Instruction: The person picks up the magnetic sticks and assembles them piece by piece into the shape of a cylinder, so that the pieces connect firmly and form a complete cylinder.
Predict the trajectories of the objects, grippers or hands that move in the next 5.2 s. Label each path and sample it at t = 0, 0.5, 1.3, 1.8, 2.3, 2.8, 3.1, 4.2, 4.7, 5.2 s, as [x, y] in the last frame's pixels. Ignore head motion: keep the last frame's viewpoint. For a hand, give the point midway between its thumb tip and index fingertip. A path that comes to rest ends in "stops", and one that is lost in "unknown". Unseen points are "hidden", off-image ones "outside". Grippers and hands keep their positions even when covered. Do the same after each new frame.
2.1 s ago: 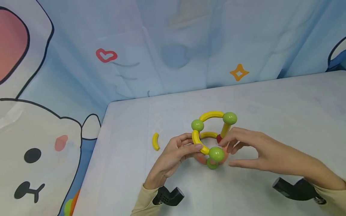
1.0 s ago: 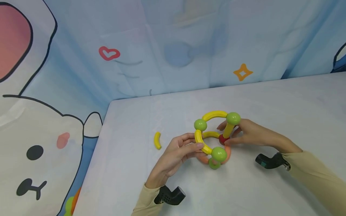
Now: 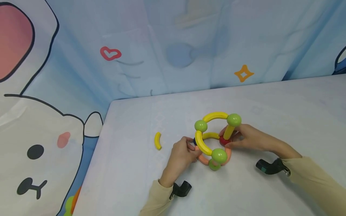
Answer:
left hand: [206, 145] [204, 138] [207, 136] [205, 140] [210, 136] [210, 131] [202, 133] [199, 143] [208, 156] [240, 153]
right hand: [231, 140] [235, 146] [241, 147] [229, 134] unknown

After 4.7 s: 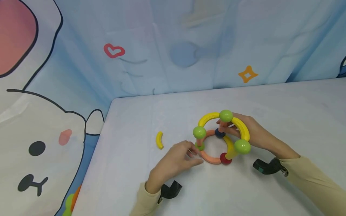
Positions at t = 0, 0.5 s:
left hand: [211, 157] [243, 154]

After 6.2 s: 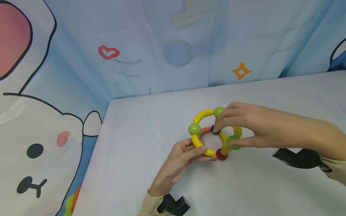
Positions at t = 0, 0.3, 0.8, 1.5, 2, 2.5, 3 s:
curved yellow magnetic stick: hidden [201, 148] [201, 148] [205, 145] [208, 144] stops

